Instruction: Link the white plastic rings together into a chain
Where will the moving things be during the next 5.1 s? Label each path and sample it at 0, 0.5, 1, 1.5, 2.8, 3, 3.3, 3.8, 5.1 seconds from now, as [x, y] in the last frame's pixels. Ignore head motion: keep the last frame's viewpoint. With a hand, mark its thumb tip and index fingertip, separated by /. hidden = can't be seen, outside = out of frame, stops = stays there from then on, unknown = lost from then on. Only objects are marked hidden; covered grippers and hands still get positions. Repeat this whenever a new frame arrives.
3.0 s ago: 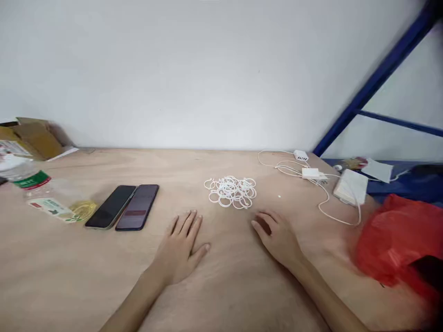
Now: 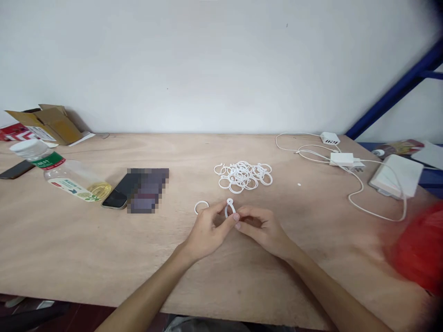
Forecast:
white plastic ring: [230, 210] [239, 219] [225, 215] [217, 222] hidden hidden hidden hidden hidden
white plastic ring: hidden hidden hidden [252, 185] [238, 219] [236, 219] [236, 221] [218, 215] hidden
left hand: [238, 214]/[239, 215] [240, 228]/[245, 229] [227, 219]/[234, 216] [217, 222]/[223, 218] [240, 227]/[242, 213] [240, 228]/[243, 213] [242, 229]/[245, 219] [222, 220]/[226, 207] [225, 210]/[226, 212]
right hand: [234, 221]/[231, 222] [242, 211]/[240, 216] [247, 197]/[244, 192] [245, 184]/[245, 186] [235, 212]/[235, 213] [236, 212]/[237, 215] [236, 213]/[239, 218] [242, 199]/[239, 189] [263, 192]/[266, 188]

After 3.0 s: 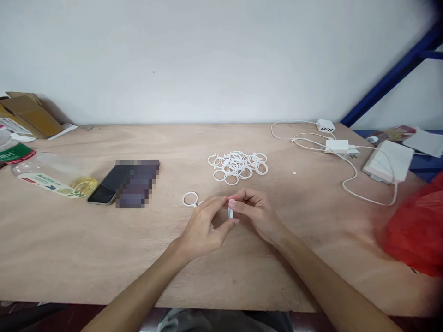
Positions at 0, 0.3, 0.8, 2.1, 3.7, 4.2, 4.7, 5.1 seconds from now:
white plastic ring: [230, 209] [230, 211] [212, 207] hidden hidden hidden hidden hidden
white plastic ring: hidden hidden hidden [252, 181] [278, 179] [259, 179] [235, 178] [233, 188]
white plastic ring: hidden hidden hidden [244, 184] [267, 180] [274, 183] [282, 186] [282, 186]
left hand: [235, 218]/[238, 203] [236, 220]/[239, 209] [216, 212]/[220, 198] [219, 201]/[220, 203] [227, 194]/[232, 194] [226, 193]/[230, 196] [226, 181]/[231, 176] [231, 190]/[232, 180]
right hand: [229, 202]/[231, 205] [230, 203]/[233, 208] [237, 189]/[233, 180] [258, 181]/[261, 177] [288, 175]/[280, 170] unknown

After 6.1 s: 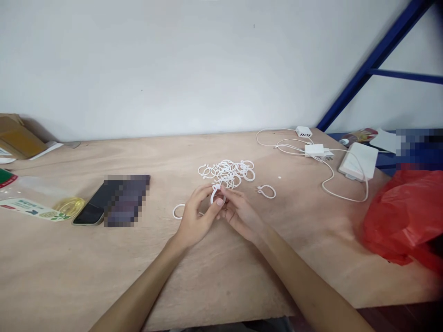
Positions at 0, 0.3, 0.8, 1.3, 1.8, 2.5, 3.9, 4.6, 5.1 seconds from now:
white plastic ring: [217, 195] [219, 193] [218, 200] [220, 202] [208, 231] [212, 238] stops
white plastic ring: hidden hidden hidden hidden hidden [229, 194] [221, 195] [216, 193] [224, 197]
left hand: [220, 198]/[222, 189] [222, 199]/[221, 186] [229, 209]/[224, 188] [231, 211]/[231, 198] [212, 241]/[218, 224] [226, 213]/[228, 200] [216, 200]/[215, 185] [219, 194]/[222, 187] [229, 204]/[230, 191]
right hand: [222, 185]/[215, 194] [221, 185]/[212, 196] [220, 189]/[217, 193] [221, 190]/[221, 202] [235, 183]/[236, 181] [234, 184]/[235, 183] [230, 183]/[236, 177] [219, 188]/[218, 190] [223, 186]/[220, 193]

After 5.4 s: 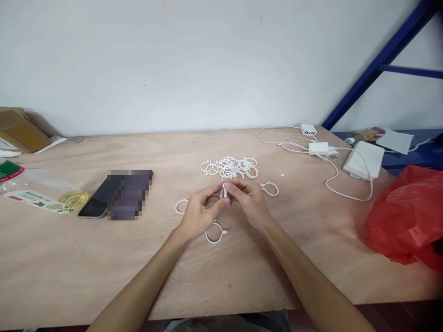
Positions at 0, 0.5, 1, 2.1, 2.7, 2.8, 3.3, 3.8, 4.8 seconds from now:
white plastic ring: [224, 193] [215, 194] [197, 228] hidden hidden hidden hidden hidden hidden
white plastic ring: hidden [223, 192] [223, 192] [224, 194] [217, 196] [217, 201] [222, 226] stops
white plastic ring: hidden hidden hidden hidden hidden hidden hidden [241, 173] [218, 194]
left hand: [229, 199]/[231, 185] [218, 201]/[224, 188] [206, 204]/[219, 198] [226, 198]/[226, 187] [221, 202]/[220, 189] [219, 208]/[222, 195] [228, 208]/[225, 216] [221, 199]/[223, 202] [224, 203]/[223, 184]
right hand: [225, 183]/[223, 188] [229, 179]/[228, 189] [232, 194]/[227, 188] [226, 184]/[223, 187] [237, 176]/[233, 176] [242, 176]/[238, 175] [234, 188]/[228, 187] [241, 174]/[242, 175] [223, 188]/[222, 177]

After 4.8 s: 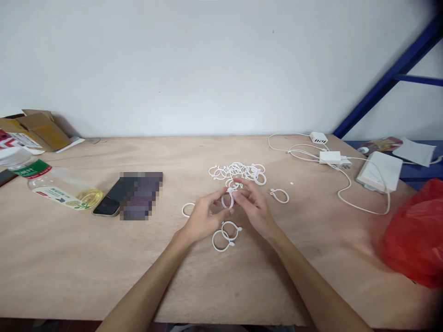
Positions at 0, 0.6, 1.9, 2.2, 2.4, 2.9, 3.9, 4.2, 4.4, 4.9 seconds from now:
white plastic ring: [228, 199] [229, 202] [237, 217] stops
white plastic ring: hidden hidden [255, 185] [269, 184] [262, 180] [225, 189] [228, 202] [225, 209] [229, 217] [228, 213]
left hand: [233, 208]/[232, 189] [232, 210]/[238, 206] [229, 212]/[234, 204] [228, 211]/[233, 204] [230, 206]/[232, 200] [226, 193]/[222, 183] [233, 206]/[237, 199] [233, 212]/[236, 201] [238, 221]/[239, 214] [225, 202]/[228, 199]
right hand: [233, 194]/[231, 183] [230, 195]/[226, 199] [257, 187]/[255, 188] [269, 178]/[274, 180] [262, 176]/[264, 177] [225, 200]/[226, 197] [230, 195]/[229, 199] [248, 184]/[246, 188] [243, 192]/[243, 191] [249, 182]/[248, 184]

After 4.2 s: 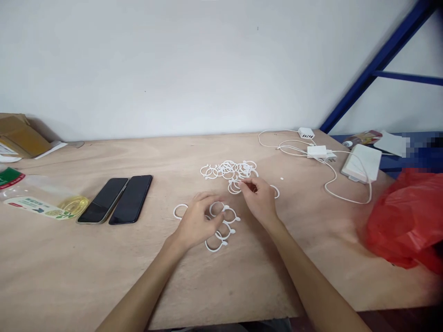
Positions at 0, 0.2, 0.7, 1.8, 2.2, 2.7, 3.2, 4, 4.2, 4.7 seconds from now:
white plastic ring: [236, 186] [237, 187] [239, 180] [236, 179] [235, 179] [237, 179] [240, 178] stops
left hand: [224, 211]/[227, 200] [230, 220]/[231, 213] [217, 201]/[219, 198] [168, 182]/[156, 173] [151, 189]/[142, 179] [145, 191]/[129, 177] [147, 191]/[131, 179] [126, 200]/[123, 184] [128, 203]/[123, 185] [135, 205]/[126, 184]
right hand: [239, 182]/[237, 187] [235, 191]/[235, 189] [240, 180]/[240, 182] [236, 181]/[239, 183] [236, 181]/[238, 183] [237, 180]/[239, 183] [239, 179]/[240, 181] stops

